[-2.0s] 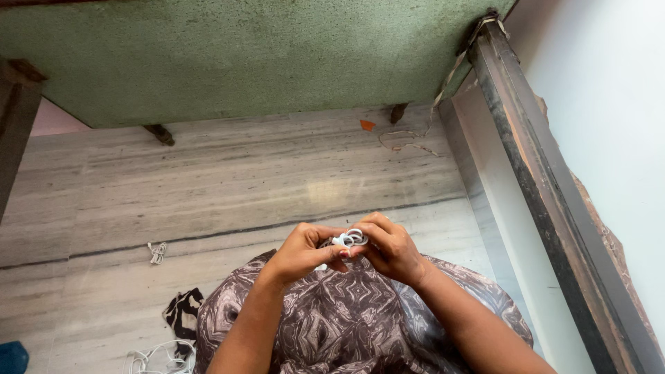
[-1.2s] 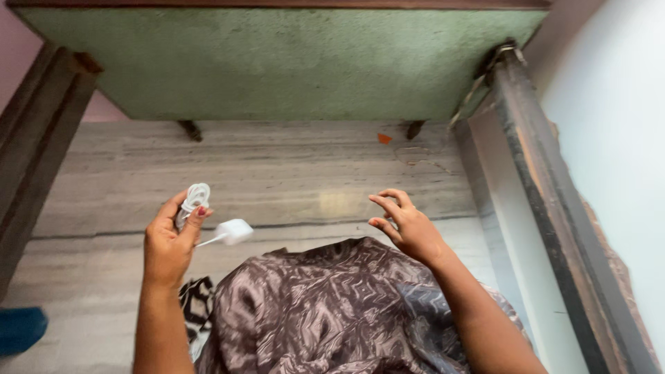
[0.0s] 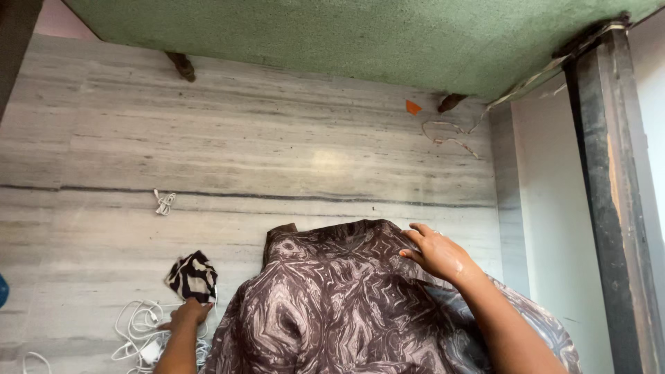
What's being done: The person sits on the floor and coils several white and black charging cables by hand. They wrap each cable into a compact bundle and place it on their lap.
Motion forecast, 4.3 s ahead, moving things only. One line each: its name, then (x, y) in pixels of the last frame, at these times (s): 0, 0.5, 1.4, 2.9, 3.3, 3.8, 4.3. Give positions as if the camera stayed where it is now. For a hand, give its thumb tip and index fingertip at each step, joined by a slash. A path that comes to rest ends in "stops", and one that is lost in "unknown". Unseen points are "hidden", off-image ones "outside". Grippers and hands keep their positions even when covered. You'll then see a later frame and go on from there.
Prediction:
white charging cable: hidden (144, 290) (380, 215) (338, 221) (390, 202) (371, 207) (371, 202)
left hand: (212, 302)/(194, 300) (130, 268)/(128, 271) (344, 224)/(347, 225) (322, 174)/(347, 183) (371, 222)/(380, 205) (367, 212)/(371, 211) (372, 213)/(379, 208)
right hand: (402, 253)/(407, 231) (404, 258)/(408, 236) (421, 195)/(405, 206) (344, 252)/(340, 242) (402, 198)/(396, 187) (387, 208)/(373, 198) (393, 204)/(387, 199)

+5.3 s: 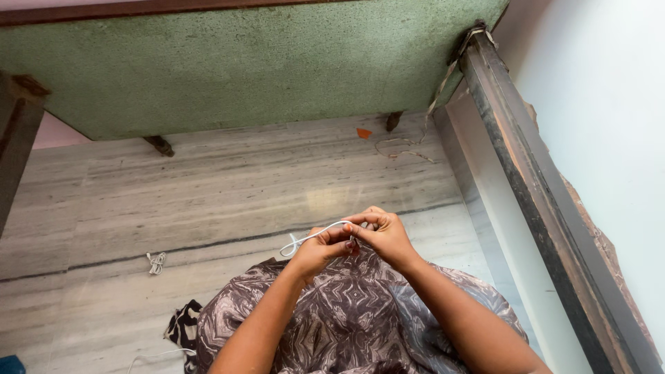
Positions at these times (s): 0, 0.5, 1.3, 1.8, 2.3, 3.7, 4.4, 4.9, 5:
white charging cable: (320, 233) (322, 232) (342, 227) (342, 236) (347, 226) (348, 235) (336, 224) stops
left hand: (352, 244)/(358, 237) (355, 249)/(361, 253) (340, 228)/(350, 224) (345, 232)/(352, 230) (345, 236)/(345, 214) (342, 232)/(348, 234) (334, 225)/(342, 233) (339, 223)/(351, 218) (338, 227)/(346, 219)
right hand: (348, 229)/(344, 218) (354, 241)/(340, 232) (352, 222)/(347, 217) (351, 226)/(344, 218) (351, 221)/(347, 210) (356, 223)/(339, 209) (354, 223)/(345, 207) (350, 223)/(345, 213) (350, 225)/(345, 206)

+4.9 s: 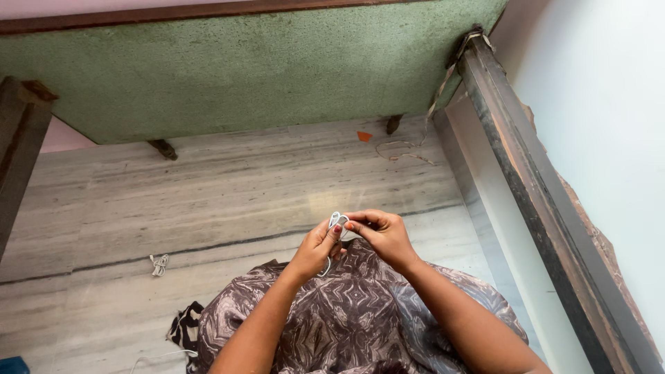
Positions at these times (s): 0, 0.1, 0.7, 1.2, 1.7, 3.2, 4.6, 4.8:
white charging cable: (338, 223) (338, 224) (342, 233) (289, 206) (336, 222) (344, 234) (343, 223) (340, 223)
left hand: (340, 225)/(351, 220) (339, 229)/(346, 221) (351, 237)/(353, 247) (287, 207)/(300, 219) (336, 222)/(348, 221) (342, 234)/(345, 244) (343, 223)/(347, 233) (340, 223)/(345, 231)
right hand: (350, 225)/(345, 215) (350, 226)/(346, 208) (350, 225)/(339, 219) (320, 264)/(312, 262) (350, 224)/(347, 212) (357, 224)/(345, 217) (350, 229)/(347, 215) (348, 228)/(345, 213)

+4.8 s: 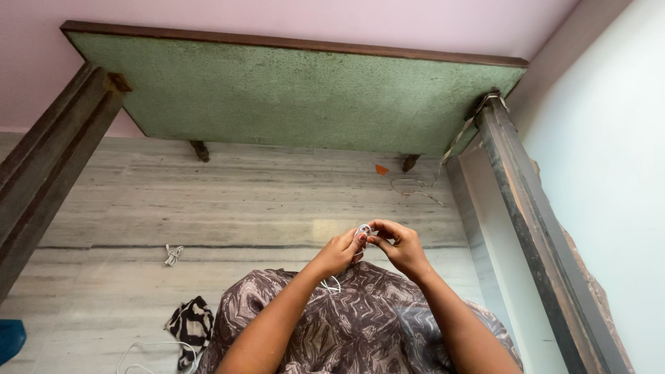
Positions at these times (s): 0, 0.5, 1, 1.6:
white charging cable: (363, 234) (345, 215) (344, 213) (366, 231)
left hand: (363, 234)/(365, 243) (342, 213)/(352, 224) (340, 215)/(344, 217) (370, 240)/(366, 240)
right hand: (370, 239)/(370, 225) (343, 259)/(339, 250) (373, 230)/(377, 228) (383, 220)/(387, 216)

